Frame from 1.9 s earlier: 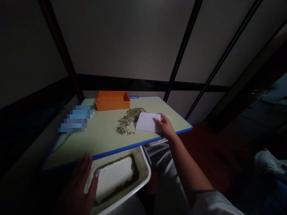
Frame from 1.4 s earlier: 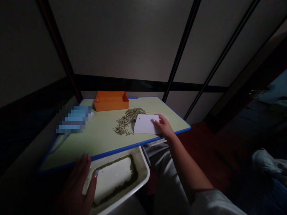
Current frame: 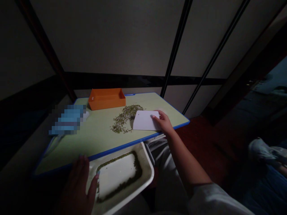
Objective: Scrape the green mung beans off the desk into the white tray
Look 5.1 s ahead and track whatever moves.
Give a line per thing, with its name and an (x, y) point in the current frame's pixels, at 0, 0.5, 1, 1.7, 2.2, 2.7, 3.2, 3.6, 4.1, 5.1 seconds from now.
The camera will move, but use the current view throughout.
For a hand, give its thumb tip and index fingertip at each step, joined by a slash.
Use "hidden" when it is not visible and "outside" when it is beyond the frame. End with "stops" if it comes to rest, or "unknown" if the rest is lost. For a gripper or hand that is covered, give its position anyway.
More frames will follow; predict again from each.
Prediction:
white plastic scraper: (146, 121) (147, 119) (146, 119) (143, 121) (144, 123) (143, 124) (141, 127) (135, 133) (134, 133) (143, 128)
right hand: (151, 116)/(152, 114) (151, 115)/(153, 113) (150, 115)/(153, 114) (147, 117)/(150, 116) (149, 118)/(151, 117) (147, 120)/(149, 118) (146, 123)/(148, 121) (141, 128)/(144, 126) (143, 129)/(145, 126) (152, 123)/(153, 122)

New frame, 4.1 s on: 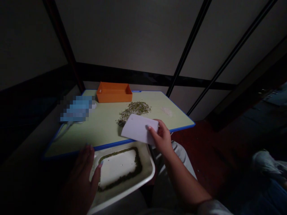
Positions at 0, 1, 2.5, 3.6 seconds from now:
white plastic scraper: (139, 129) (148, 125) (141, 134) (123, 140)
right hand: (149, 126)/(151, 123) (159, 121)/(159, 120) (152, 128)/(151, 126) (122, 157)/(115, 146)

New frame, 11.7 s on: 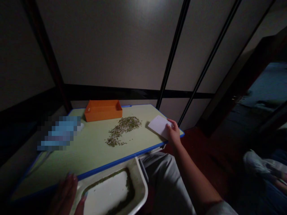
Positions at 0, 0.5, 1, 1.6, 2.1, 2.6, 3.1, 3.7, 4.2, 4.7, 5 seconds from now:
white plastic scraper: (161, 127) (147, 132) (143, 134) (142, 137) (141, 140) (140, 144) (137, 146) (135, 151) (147, 139) (142, 139) (141, 140)
right hand: (167, 125)/(167, 120) (152, 128)/(152, 124) (148, 130)/(149, 126) (148, 134)/(149, 129) (148, 137)/(149, 132) (147, 139)/(148, 134) (144, 141)/(145, 136) (142, 144)/(143, 139) (153, 135)/(154, 130) (149, 134)/(150, 130) (147, 134)/(148, 130)

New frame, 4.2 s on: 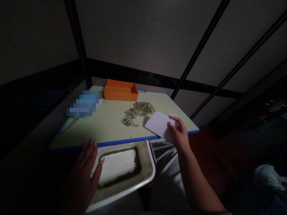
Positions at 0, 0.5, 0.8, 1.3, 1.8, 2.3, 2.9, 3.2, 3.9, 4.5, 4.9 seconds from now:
white plastic scraper: (161, 126) (156, 125) (154, 125) (154, 126) (147, 130) (151, 129) (155, 126) (154, 126) (153, 126) stops
right hand: (169, 123)/(170, 119) (164, 121)/(165, 117) (162, 121)/(163, 117) (162, 122)/(163, 118) (155, 125)/(155, 120) (160, 124)/(161, 119) (164, 124)/(165, 119) (163, 123)/(164, 119) (162, 123)/(162, 119) stops

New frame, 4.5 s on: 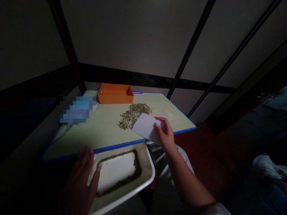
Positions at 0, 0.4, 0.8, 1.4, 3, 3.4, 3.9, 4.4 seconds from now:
white plastic scraper: (147, 128) (147, 127) (148, 127) (146, 127) (91, 137) (100, 142) (109, 145) (112, 151)
right hand: (156, 124)/(156, 120) (157, 124)/(157, 120) (157, 124)/(157, 120) (155, 124)/(155, 119) (80, 156)/(81, 140) (93, 155)/(93, 142) (105, 158)/(103, 147) (112, 163)/(107, 152)

